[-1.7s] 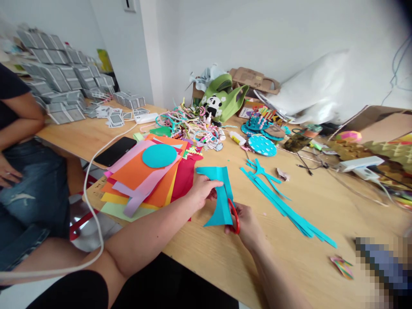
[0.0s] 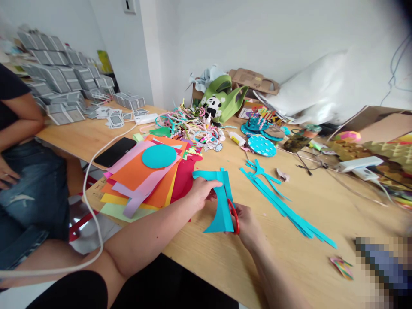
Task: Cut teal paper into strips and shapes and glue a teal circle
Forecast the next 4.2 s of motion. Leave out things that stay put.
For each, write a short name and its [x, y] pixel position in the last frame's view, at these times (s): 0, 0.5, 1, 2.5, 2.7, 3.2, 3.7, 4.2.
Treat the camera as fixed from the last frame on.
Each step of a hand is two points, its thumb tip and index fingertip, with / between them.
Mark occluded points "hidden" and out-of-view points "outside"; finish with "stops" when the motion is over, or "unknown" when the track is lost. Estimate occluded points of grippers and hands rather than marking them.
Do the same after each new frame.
teal paper sheet with curved cutout: [220, 194] [220, 195] [221, 196] [222, 200] [222, 200] [222, 201] stops
right hand: [222, 216]/[226, 219] [219, 214]/[229, 218] [219, 212]/[230, 218] [218, 207]/[225, 216] stops

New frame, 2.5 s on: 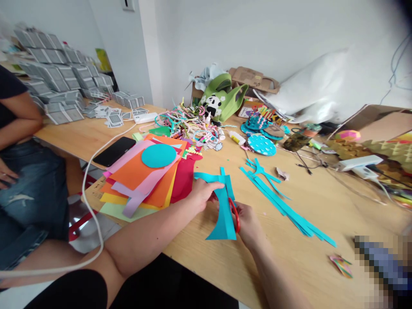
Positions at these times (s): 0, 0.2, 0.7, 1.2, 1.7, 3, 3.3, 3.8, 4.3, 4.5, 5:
red-handled scissors: [235, 214] [235, 214] [234, 214] [236, 214] [234, 213] [233, 211] [233, 210] [233, 210] [235, 209] [235, 210] [239, 207]
left hand: [224, 184]/[220, 188] [224, 185]/[220, 188] [224, 186]/[221, 188] [226, 184]/[222, 189] [224, 185]/[221, 188] [226, 185]/[222, 185] [226, 187]/[223, 187] [226, 187]/[223, 186] [226, 187]/[223, 185] [227, 188]/[224, 183] [219, 174]/[213, 179]
right hand: [218, 207]/[225, 216] [217, 208]/[225, 215] [217, 208]/[222, 215] [218, 208]/[226, 216] [217, 209]/[224, 215] [220, 210]/[228, 216] [220, 209]/[229, 215] [220, 207]/[230, 215] [220, 208]/[228, 218] [220, 209]/[229, 216] [226, 199]/[230, 213]

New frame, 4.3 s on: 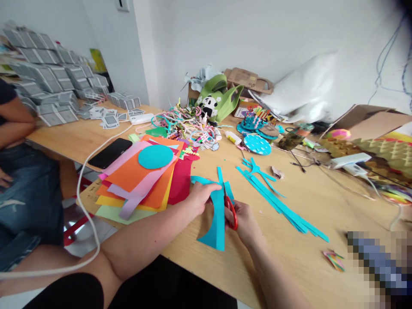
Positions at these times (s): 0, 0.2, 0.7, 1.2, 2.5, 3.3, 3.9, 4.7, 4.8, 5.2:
red-handled scissors: [231, 209] [231, 209] [235, 206] [239, 205] [243, 204] [238, 230] [237, 230] [238, 216] stops
teal paper sheet with curved cutout: [218, 205] [218, 206] [216, 194] [218, 181] [215, 166] [207, 164] [217, 183] [218, 171] stops
short teal paper strip: [221, 184] [221, 184] [223, 183] [231, 189] [223, 187] stops
left hand: [222, 187]/[219, 185] [224, 188]/[221, 183] [216, 174]/[210, 179] [213, 166]/[208, 176] [223, 182]/[219, 179] [215, 172]/[208, 166] [223, 186]/[220, 178] [224, 180]/[217, 169] stops
right hand: [217, 208]/[225, 217] [217, 208]/[226, 216] [223, 199]/[227, 212] [222, 201]/[228, 207] [231, 195]/[225, 199] [227, 234]/[225, 237] [233, 229]/[217, 235] [225, 208]/[228, 221] [225, 206]/[227, 220] [224, 205]/[227, 219]

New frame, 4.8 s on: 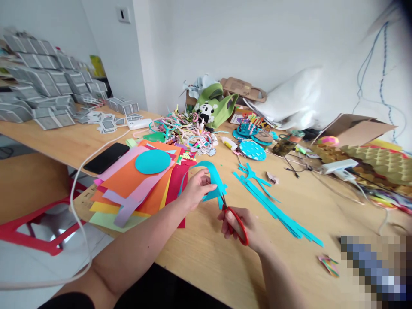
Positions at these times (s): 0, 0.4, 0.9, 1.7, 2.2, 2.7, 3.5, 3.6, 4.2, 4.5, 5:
right hand: [222, 212]/[225, 225] [221, 210]/[224, 225] [219, 213]/[225, 226] [218, 211]/[224, 223] [217, 211]/[225, 224] [217, 211]/[224, 223] [217, 210]/[221, 222] [217, 210]/[220, 222] [216, 210]/[220, 223] [216, 210]/[220, 224] [213, 214]/[223, 224]

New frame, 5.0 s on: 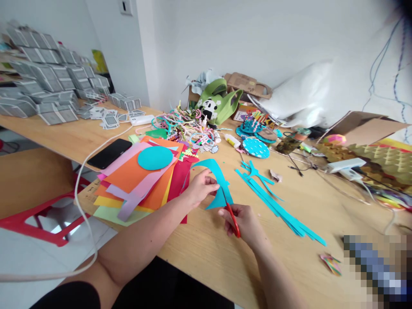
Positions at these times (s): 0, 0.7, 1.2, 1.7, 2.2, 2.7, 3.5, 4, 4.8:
left hand: [222, 187]/[217, 176] [224, 187]/[218, 175] [224, 189]/[219, 176] [225, 190]/[220, 177] [227, 190]/[220, 179] [225, 186]/[213, 182] stops

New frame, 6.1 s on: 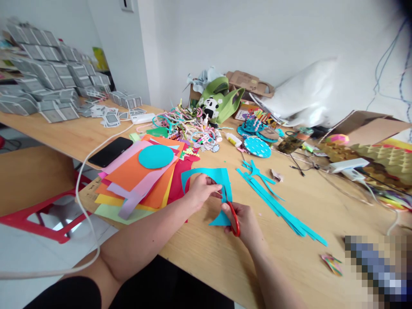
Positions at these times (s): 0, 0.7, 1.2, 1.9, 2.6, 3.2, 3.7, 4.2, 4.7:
teal paper sheet with curved cutout: [223, 184] [223, 184] [223, 185] [223, 187] [223, 189] [222, 191] [223, 192] stops
left hand: [228, 185]/[219, 186] [228, 188]/[220, 187] [228, 185]/[220, 187] [228, 188]/[222, 188] [227, 186]/[223, 177] [225, 187]/[221, 174] stops

